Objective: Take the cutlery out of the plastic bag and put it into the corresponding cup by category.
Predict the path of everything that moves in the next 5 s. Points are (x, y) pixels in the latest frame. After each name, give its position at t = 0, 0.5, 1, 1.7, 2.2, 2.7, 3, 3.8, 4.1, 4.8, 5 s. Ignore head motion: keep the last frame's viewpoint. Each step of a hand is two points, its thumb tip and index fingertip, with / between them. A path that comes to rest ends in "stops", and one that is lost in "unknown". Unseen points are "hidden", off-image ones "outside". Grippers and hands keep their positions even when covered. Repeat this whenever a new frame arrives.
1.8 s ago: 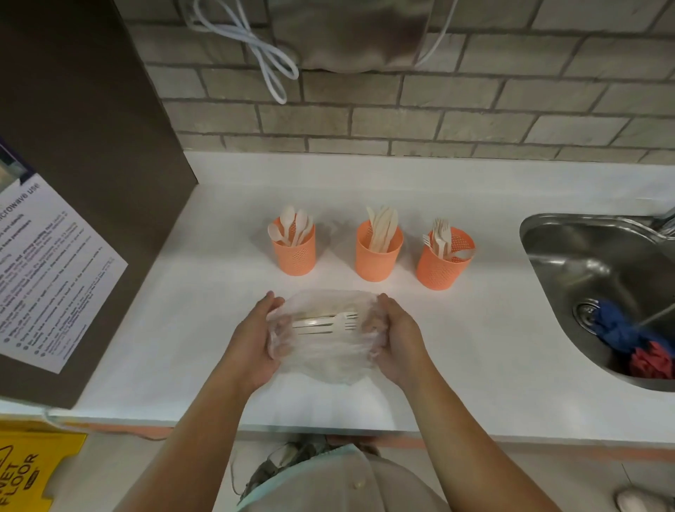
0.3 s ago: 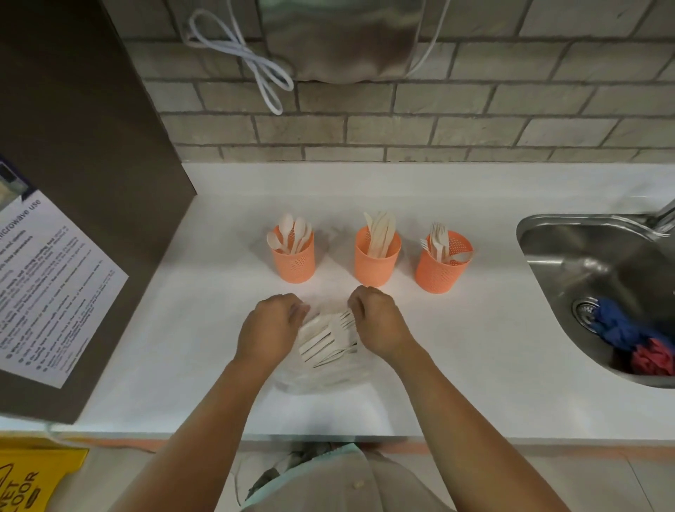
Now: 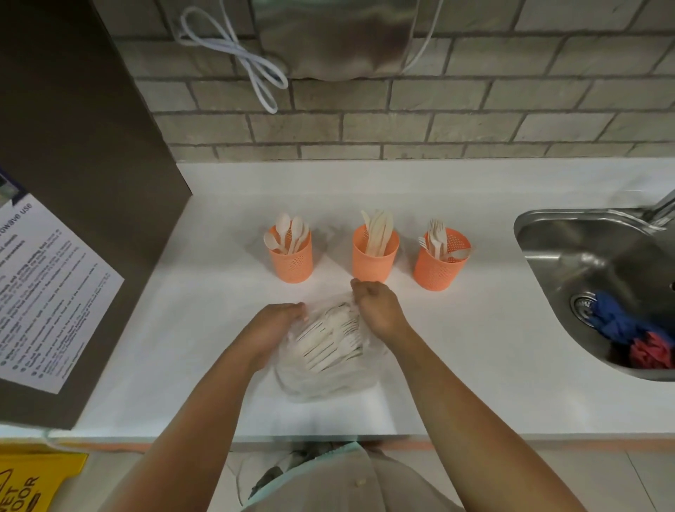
clear plastic bag: (329, 350) (324, 345) (332, 339) (327, 339) (328, 336) (324, 338) (319, 341) (318, 345) (318, 347) (320, 355) (321, 356)
left hand: (304, 303)/(313, 319) (298, 289)/(302, 310) (336, 372)/(330, 333) (276, 369)/(279, 375) (274, 361)/(280, 360) (278, 345)/(284, 342) (262, 328)/(283, 344) (274, 310)/(287, 319) (302, 308)/(288, 293) (318, 286)/(302, 278) (320, 295)/(312, 292)
right hand: (354, 282)/(355, 306) (372, 308)/(361, 315) (354, 335)/(382, 336) (368, 350)/(364, 336) (371, 342)/(369, 339) (363, 341)/(375, 351) (365, 343)/(371, 352) (373, 293)/(360, 306) (353, 322)/(374, 308) (370, 319)/(387, 316) (368, 332)/(376, 336)

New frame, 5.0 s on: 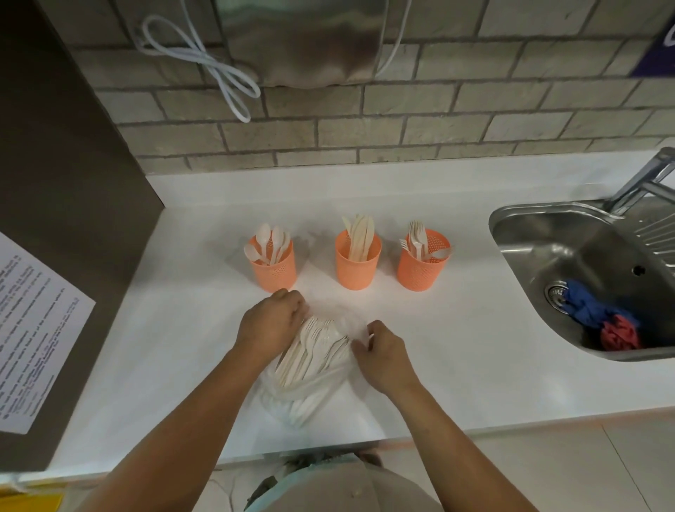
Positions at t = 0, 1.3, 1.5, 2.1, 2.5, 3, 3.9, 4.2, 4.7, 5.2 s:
clear plastic bag: (311, 366) (309, 353) (296, 354) (282, 356) (270, 352) stops
bunch of white knives and a spoon: hidden hidden hidden hidden hidden hidden (258, 340) (260, 344) (253, 341) (249, 324)
bunch of white forks and a spoon: hidden hidden hidden hidden hidden hidden (283, 339) (281, 339) (275, 337) (284, 324)
left hand: (306, 304)/(297, 301) (265, 323)/(269, 340) (254, 322)/(256, 334) (272, 356)/(255, 364) (273, 353)/(247, 370) (273, 348)/(260, 345) (275, 355)/(257, 343) (269, 363)/(267, 347) (260, 357)/(263, 350) (254, 333)/(242, 312)
right hand: (357, 338)/(365, 341) (352, 337)/(349, 340) (341, 341)/(339, 344) (312, 344)/(313, 345) (308, 342)/(310, 338) (288, 352)/(298, 336) (282, 354)/(304, 334) (277, 354)/(292, 332) (277, 349)/(277, 345) (283, 329)/(285, 319)

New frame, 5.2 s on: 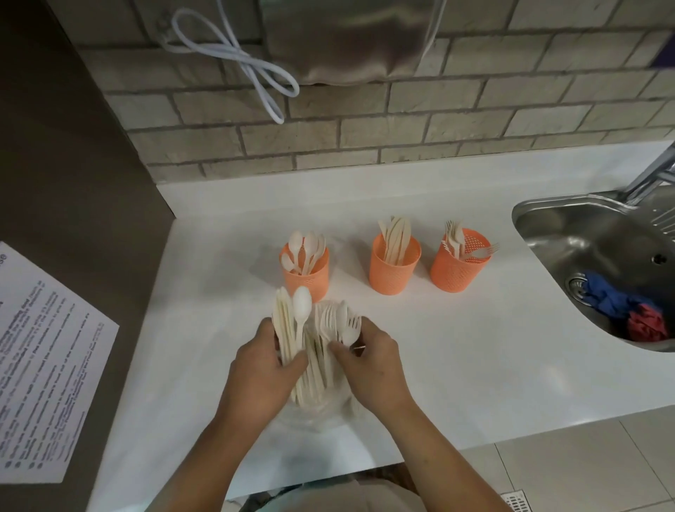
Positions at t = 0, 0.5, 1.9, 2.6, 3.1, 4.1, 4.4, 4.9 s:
bunch of white knives and a spoon: (294, 340) (372, 307) (409, 349) (409, 349) (409, 349) (409, 349) (409, 349) hidden
bunch of white forks and a spoon: (335, 338) (433, 306) (447, 342) stops
bunch of white knife, fork and spoon: hidden hidden hidden hidden (313, 343) (306, 352) (305, 353) (373, 310)
small bunch of white forks: hidden hidden hidden hidden (289, 351) (280, 356) (275, 358) (275, 339)
left hand: (305, 350)/(289, 327) (400, 323)/(381, 302) (429, 346)/(407, 332) (321, 365)/(294, 352) (309, 371)/(282, 370) (299, 378)/(268, 363) (295, 374)/(267, 371) (275, 348)/(275, 349)
right hand: (335, 344)/(337, 333) (429, 309)/(431, 304) (462, 340)/(461, 315) (353, 350)/(344, 350) (321, 352)/(321, 338) (316, 362)/(322, 362) (309, 368)/(306, 370) (368, 320)/(366, 318)

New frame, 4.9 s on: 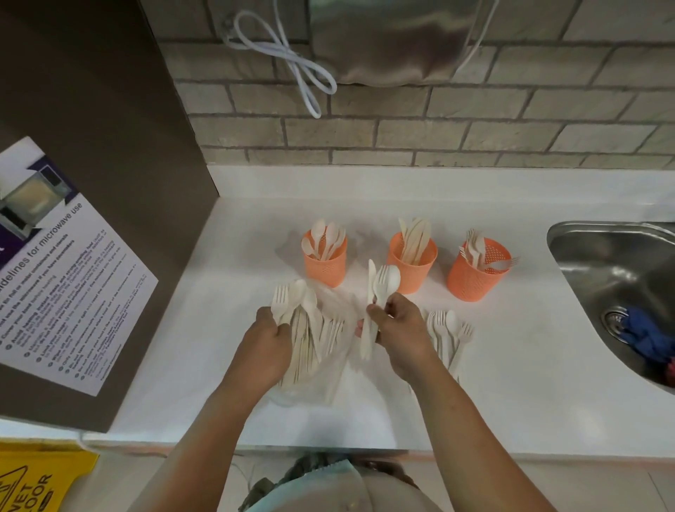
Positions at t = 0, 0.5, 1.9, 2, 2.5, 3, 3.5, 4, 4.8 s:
bunch of white knife, fork and spoon: (378, 301) (412, 334) (431, 341) (431, 341) hidden hidden hidden hidden hidden
small bunch of white forks: (283, 311) (381, 318) (410, 344) (410, 344) hidden hidden hidden hidden hidden
left hand: (282, 320)/(282, 321) (384, 331)/(373, 323) (410, 353)/(404, 326) (411, 350)/(405, 325) (316, 326)/(314, 313) (322, 339)/(281, 325) (322, 344)/(291, 318) (315, 340)/(288, 310) (306, 332)/(287, 303)
right hand: (372, 309)/(370, 307) (403, 336)/(423, 342) (423, 356)/(430, 326) (426, 355)/(432, 326) (371, 334)/(347, 318) (342, 335)/(349, 320) (325, 340)/(340, 315) (333, 339)/(342, 316) (334, 348)/(336, 318)

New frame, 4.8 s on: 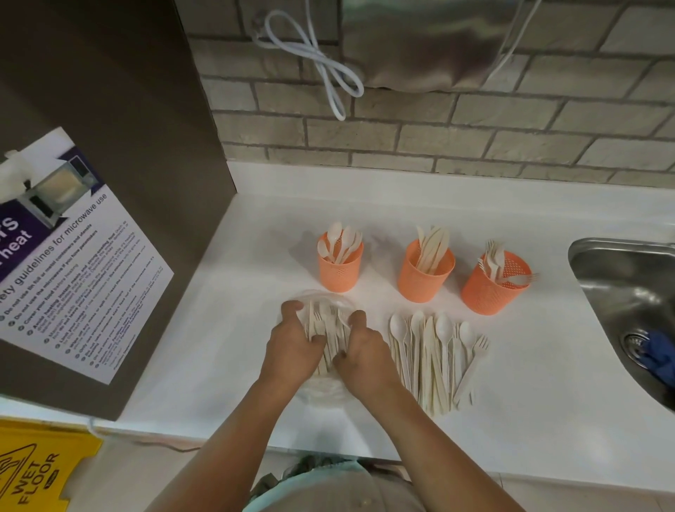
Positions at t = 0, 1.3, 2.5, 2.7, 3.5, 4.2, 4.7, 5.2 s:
bunch of white spoons and forks: (340, 329) (370, 294) (453, 341) (442, 357) (448, 350) stops
small bunch of mixed white cutlery: (311, 327) (304, 300) (412, 332) (414, 355) (407, 352) (401, 353) (404, 356) (404, 350)
left hand: (317, 335)/(300, 305) (303, 309)/(304, 291) (432, 358)/(426, 322) (427, 358)/(417, 316) (414, 363)/(399, 330) (410, 356)/(402, 337) (406, 319)/(394, 316) (429, 358)/(403, 335)
right hand: (345, 354)/(349, 323) (383, 331)/(375, 317) (459, 353)/(451, 359) (463, 339)/(460, 348) (444, 368)/(443, 346) (456, 379)/(456, 348) (486, 367)/(499, 339) (467, 370)/(468, 338)

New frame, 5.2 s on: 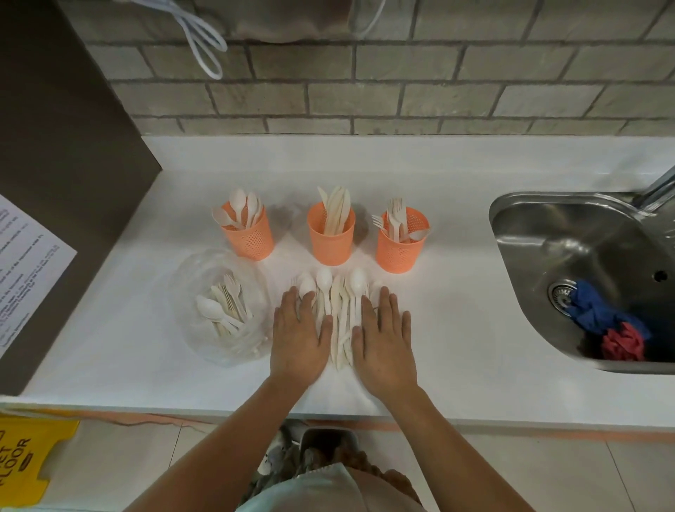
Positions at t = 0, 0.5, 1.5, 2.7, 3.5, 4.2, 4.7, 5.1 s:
clear plastic bag: (221, 307) (221, 307) (201, 301) (155, 322) stops
handful of white spoons and knives: hidden hidden (212, 291) (187, 305) (176, 299) (161, 304) (158, 312) (143, 316)
left hand: (325, 315)/(308, 297) (314, 332)/(305, 308) (223, 329)/(223, 341) (203, 320)/(175, 294) (177, 308)/(167, 287) (162, 301)/(163, 274) (160, 317)/(179, 305) (163, 311)/(162, 292)
right hand: (362, 325)/(370, 295) (347, 333)/(357, 300) (232, 318)/(230, 313) (214, 315)/(220, 307) (193, 315)/(218, 300) (184, 305)/(189, 323) (183, 305)/(200, 314) (191, 327)/(204, 321)

